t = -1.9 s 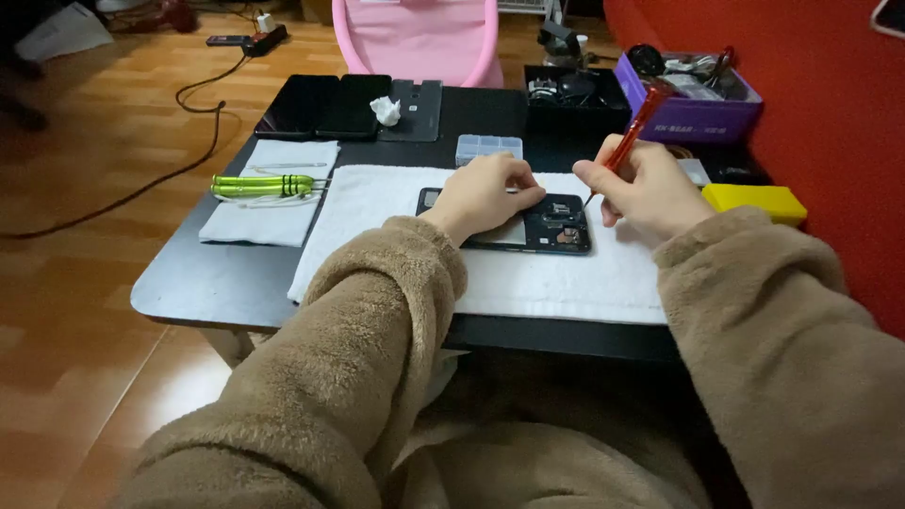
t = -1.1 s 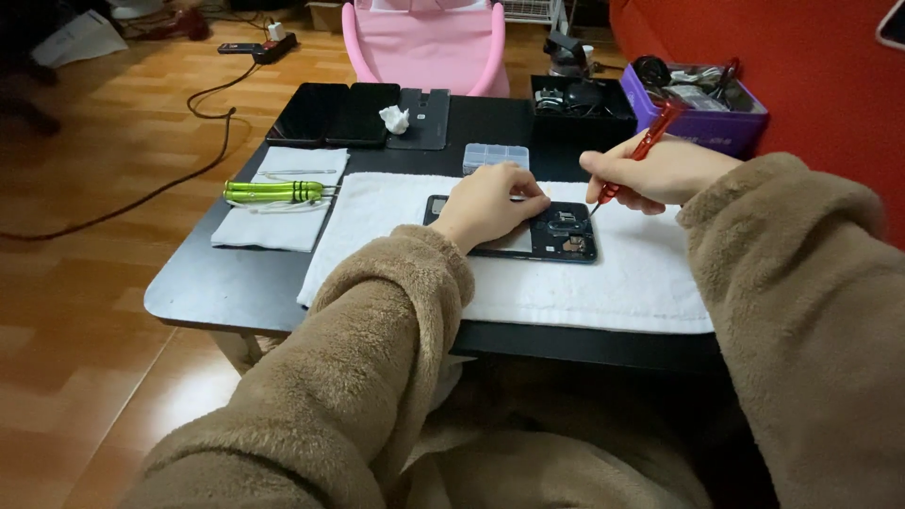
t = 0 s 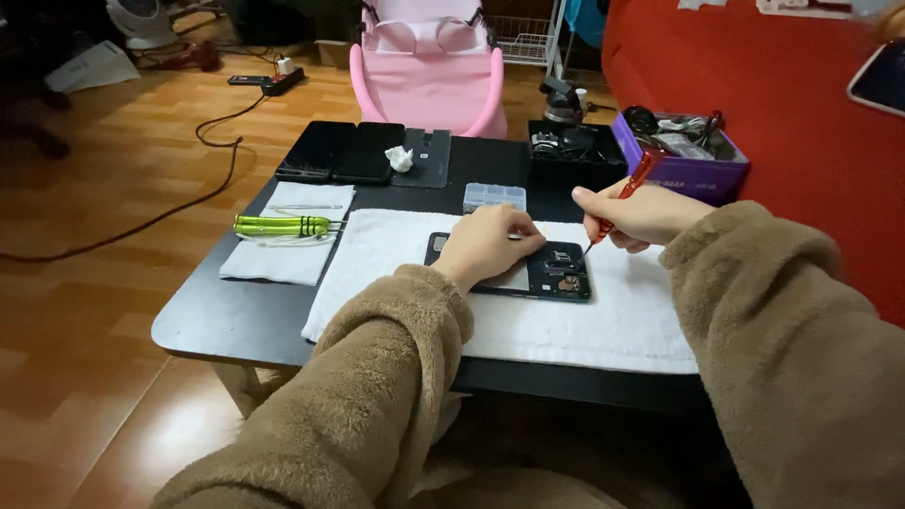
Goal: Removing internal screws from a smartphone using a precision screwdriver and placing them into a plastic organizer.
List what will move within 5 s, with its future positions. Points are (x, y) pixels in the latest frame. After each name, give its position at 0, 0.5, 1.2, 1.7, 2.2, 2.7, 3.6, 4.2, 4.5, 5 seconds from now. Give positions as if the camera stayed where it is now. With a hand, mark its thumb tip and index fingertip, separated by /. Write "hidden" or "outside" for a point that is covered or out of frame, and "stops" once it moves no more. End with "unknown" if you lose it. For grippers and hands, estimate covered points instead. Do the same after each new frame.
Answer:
left hand: (541, 241)/(538, 240) (540, 240)/(539, 238) (535, 238)/(536, 237) (537, 239)/(538, 236) (539, 232)/(535, 243) (540, 233)/(536, 242) (556, 243)/(581, 249) (576, 256)/(582, 249) (578, 257)/(582, 249) (589, 255)/(582, 257)
right hand: (574, 199)/(589, 237) (584, 245)/(599, 235) (566, 212)/(579, 235) (589, 248)/(600, 238) (564, 226)/(588, 249) (579, 231)/(608, 233) (579, 202)/(588, 239) (587, 244)/(596, 237) (604, 248)/(593, 253) (621, 242)/(611, 243)

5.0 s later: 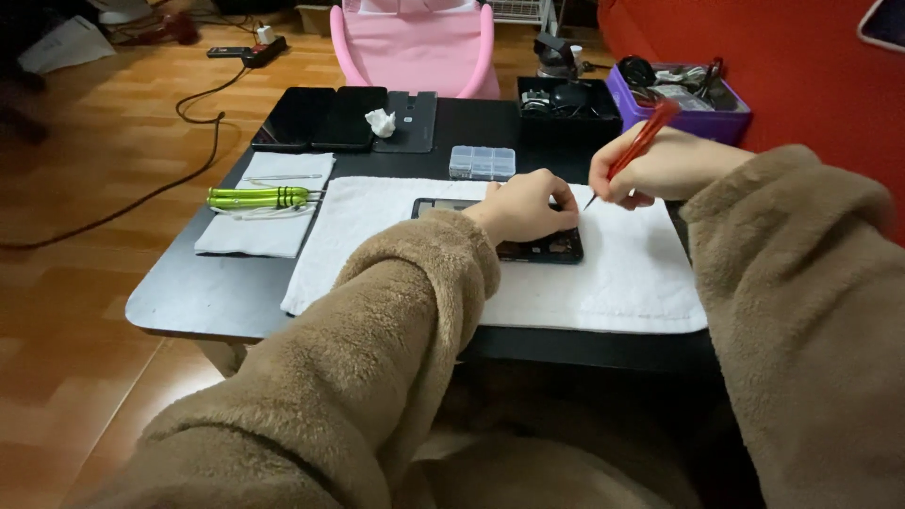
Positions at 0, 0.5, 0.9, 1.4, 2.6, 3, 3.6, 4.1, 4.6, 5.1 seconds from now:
red precision screwdriver: (632, 151) (645, 189) (646, 189) (644, 188) (634, 194) stops
left hand: (580, 218)/(573, 221) (568, 218)/(568, 222) (574, 210)/(574, 200) (566, 219)/(571, 204) (530, 191)/(537, 178) (465, 181)/(476, 164) (459, 169)/(471, 147) (456, 176)/(476, 152) (455, 155)/(474, 153) (456, 157)/(475, 154)
right hand: (613, 203)/(602, 204) (603, 197)/(588, 179) (605, 195)/(592, 185) stops

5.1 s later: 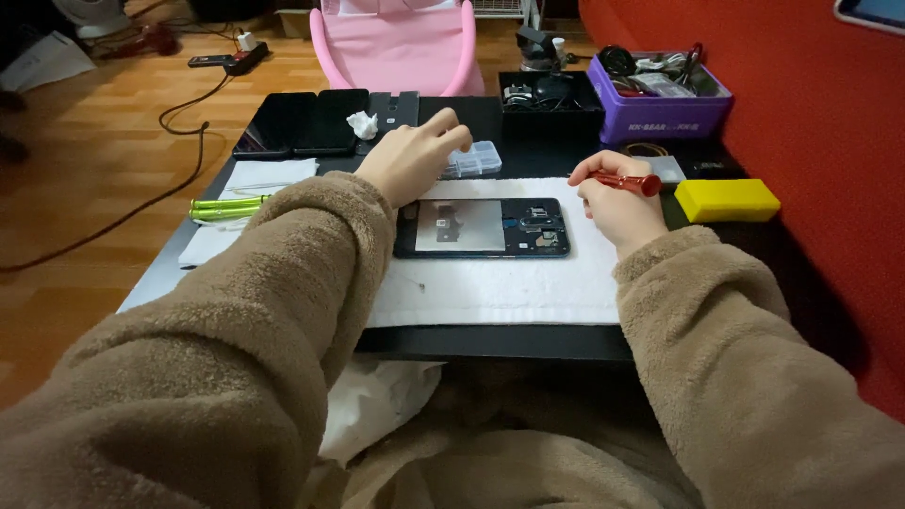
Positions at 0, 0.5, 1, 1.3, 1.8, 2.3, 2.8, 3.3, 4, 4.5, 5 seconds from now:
left hand: (440, 153)/(459, 149) (438, 153)/(446, 147) (437, 160)/(441, 157) (437, 164)/(442, 160) (447, 167)/(445, 162) (448, 168)/(452, 159) (450, 166)/(451, 156) (446, 168)/(450, 157) (495, 169)/(499, 157) (505, 181)/(505, 173) (504, 180)/(504, 178)

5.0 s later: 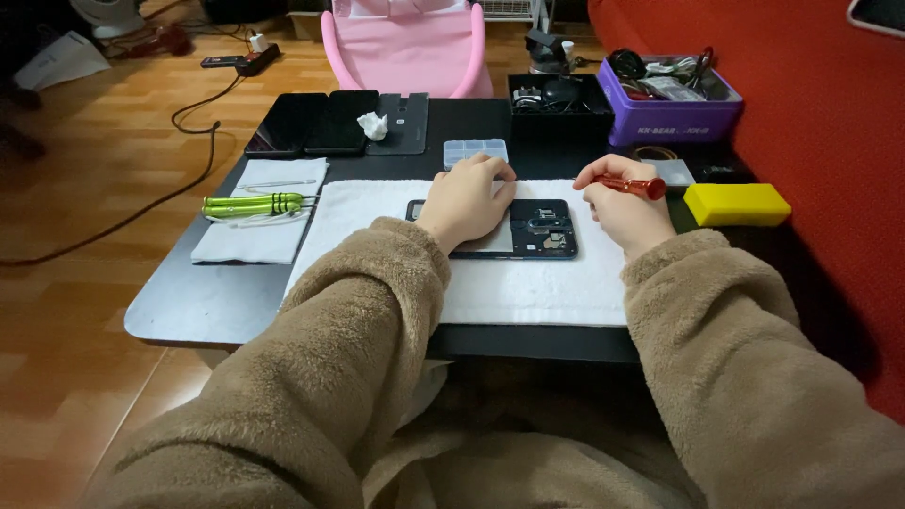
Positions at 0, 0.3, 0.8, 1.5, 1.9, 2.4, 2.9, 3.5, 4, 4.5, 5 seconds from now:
red precision screwdriver: (626, 185) (626, 185) (629, 185) (628, 185) (628, 186) (629, 185) (628, 184) (626, 150) (571, 159) (547, 171) (531, 172)
left hand: (512, 183)/(512, 181) (512, 186)/(513, 183) (513, 187)/(514, 184) (514, 187)/(515, 180) (515, 188)/(516, 181) (515, 188)/(516, 180) (516, 187)/(517, 179) (516, 186)/(517, 178) (531, 188)/(520, 182) (528, 194)/(519, 182) (520, 196)/(517, 182)
right hand: (589, 194)/(574, 183) (590, 193)/(572, 183) (589, 193)/(574, 184) (589, 193)/(573, 184) (587, 193)/(573, 183) (588, 192)/(572, 183) (588, 191)/(573, 181) (593, 142)/(590, 171) (523, 180)/(540, 200) (503, 197)/(523, 210) (498, 203)/(514, 213)

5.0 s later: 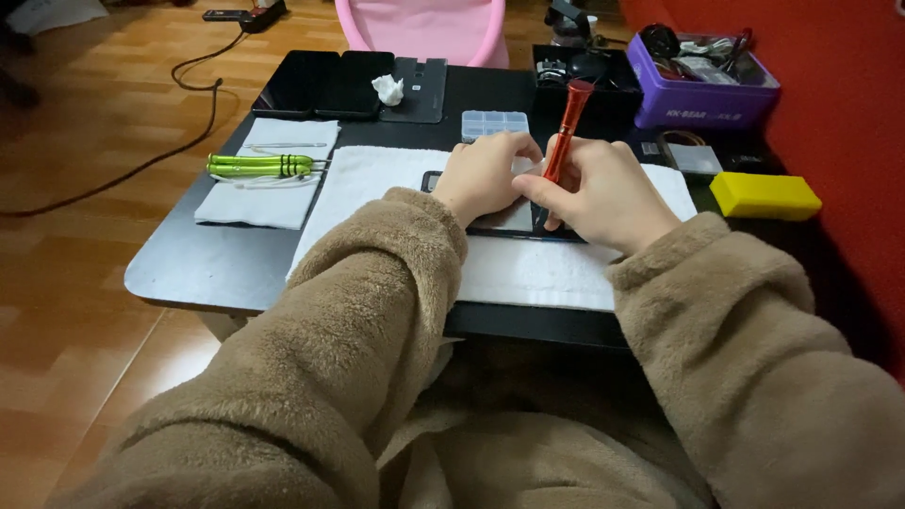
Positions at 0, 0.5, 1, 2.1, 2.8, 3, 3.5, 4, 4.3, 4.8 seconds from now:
right hand: (522, 179)/(538, 191) (533, 195)/(543, 204) (534, 200)/(550, 203) (525, 192)/(557, 198) (553, 202)/(538, 207) (535, 195)/(538, 211) (529, 191)/(552, 186) (536, 215)/(548, 200) (546, 208)/(538, 206) (513, 169)/(531, 210)

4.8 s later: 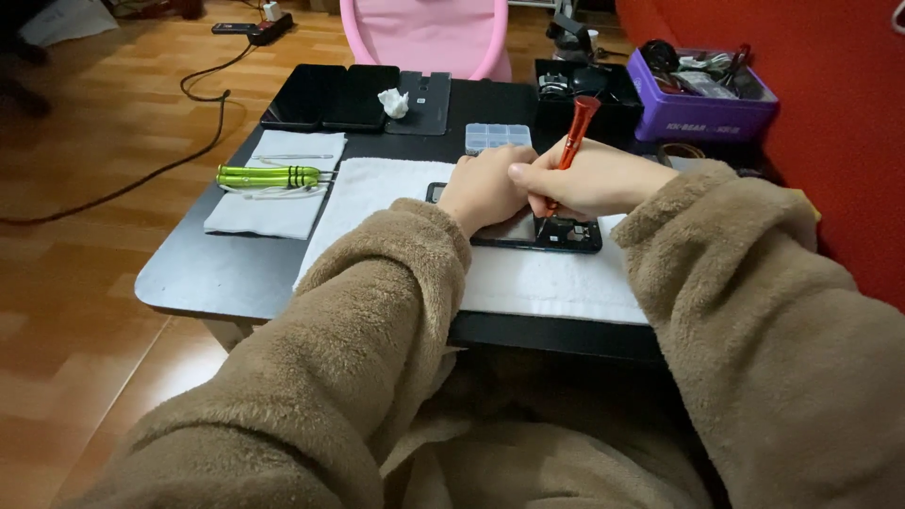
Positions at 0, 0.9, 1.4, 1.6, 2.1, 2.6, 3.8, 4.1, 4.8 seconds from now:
red precision screwdriver: (566, 160) (582, 168) (581, 159) (585, 158) (586, 170) (579, 164) stops
left hand: (534, 184)/(537, 170) (549, 183)/(541, 172) (537, 184)/(537, 169) (545, 186)/(541, 171) (551, 183)/(542, 174) (545, 187)/(539, 175) (546, 186)/(539, 176) (539, 186)/(538, 177) (555, 183)/(542, 171)
right hand: (516, 181)/(534, 221) (554, 226)/(551, 224) (529, 183)/(535, 213) (537, 199)/(573, 203) (555, 229)/(550, 218) (520, 198)/(545, 225) (539, 213)/(552, 218) (520, 189)/(544, 218) (546, 218)/(548, 204)

